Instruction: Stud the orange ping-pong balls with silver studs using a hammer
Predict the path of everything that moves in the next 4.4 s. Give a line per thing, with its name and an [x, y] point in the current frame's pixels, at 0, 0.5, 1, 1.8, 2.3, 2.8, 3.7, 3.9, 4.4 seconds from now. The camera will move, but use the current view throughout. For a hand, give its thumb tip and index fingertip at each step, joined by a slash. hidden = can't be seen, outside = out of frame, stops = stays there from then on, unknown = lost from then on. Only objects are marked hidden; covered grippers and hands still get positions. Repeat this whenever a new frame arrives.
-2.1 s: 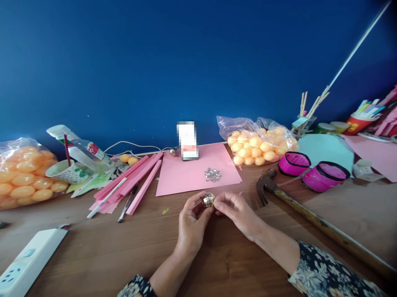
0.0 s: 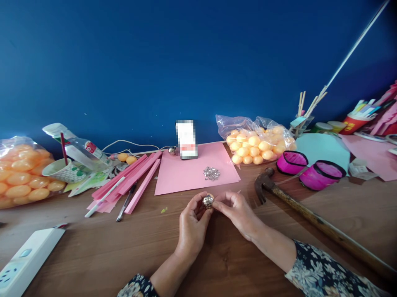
left hand: [213, 208]/[207, 194] [213, 206]/[206, 191] [210, 204]/[206, 193] [209, 203]/[206, 193] [210, 206]/[208, 195] [216, 214]/[214, 201] [219, 215]/[215, 201] [219, 215]/[215, 200] [217, 213]/[210, 196]
right hand: [213, 202]/[214, 202] [214, 199]/[216, 199] [212, 203]/[212, 197] [212, 204]/[209, 197] [215, 205]/[209, 198] [219, 203]/[209, 199] stops

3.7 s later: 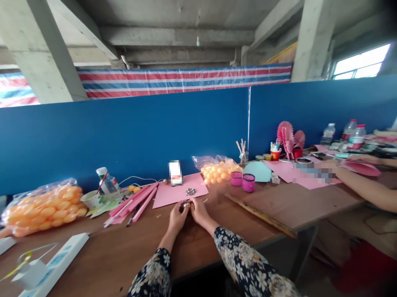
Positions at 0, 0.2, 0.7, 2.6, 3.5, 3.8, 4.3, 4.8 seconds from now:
claw hammer with wooden handle: [254, 211] [254, 211] [254, 211] [233, 199] [213, 207] [212, 206] [211, 210] [204, 210]
right hand: [192, 204]/[187, 203] [192, 204]/[186, 202] [193, 205]/[188, 202] [232, 198]/[233, 197] [213, 206]/[211, 206] [210, 204]/[208, 204] [207, 205]/[207, 209] [200, 206]/[201, 207]

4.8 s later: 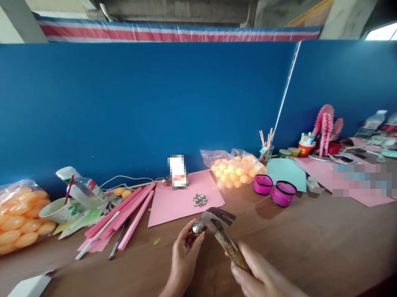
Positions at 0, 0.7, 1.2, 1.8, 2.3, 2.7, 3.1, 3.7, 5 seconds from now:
claw hammer with wooden handle: [229, 246] [227, 250] [235, 245] [228, 248] [229, 249] [229, 249] [233, 250] [228, 252] [238, 249]
right hand: [236, 265]/[235, 262] [231, 267]/[233, 266] [237, 261]/[240, 269] [237, 266]/[237, 267] [244, 278]/[243, 274] [241, 276]/[242, 272] [243, 273]/[241, 268] [233, 268]/[232, 270] [241, 258]/[238, 253]

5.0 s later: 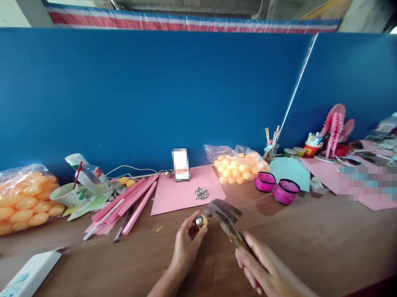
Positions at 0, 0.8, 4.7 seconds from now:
claw hammer with wooden handle: [238, 240] [272, 220] hidden
right hand: [241, 248]/[238, 244] [269, 221]/[267, 216] unknown

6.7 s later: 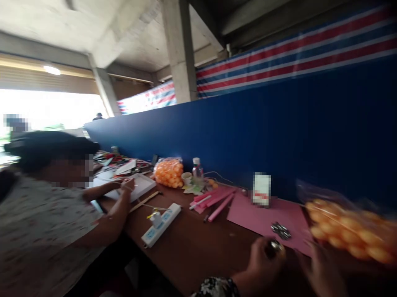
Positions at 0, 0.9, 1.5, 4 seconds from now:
orange ping-pong ball with silver studs: [275, 250] [267, 230] [261, 223] [280, 241]
left hand: [286, 254]/[275, 238] [273, 232]/[266, 223] [266, 225]/[260, 217] [291, 254]/[282, 229]
right hand: [301, 249]/[302, 239] [278, 229]/[276, 221] [291, 239]/[287, 232] [296, 246]/[297, 242]

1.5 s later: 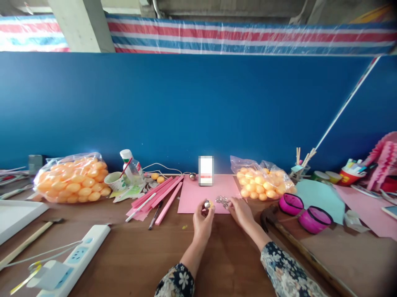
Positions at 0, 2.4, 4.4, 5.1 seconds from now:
orange ping-pong ball with silver studs: [208, 205] [225, 216] hidden hidden
left hand: [213, 206]/[207, 199] [233, 223]/[225, 205] unknown
right hand: [230, 207]/[227, 203] [234, 212]/[234, 207] outside outside

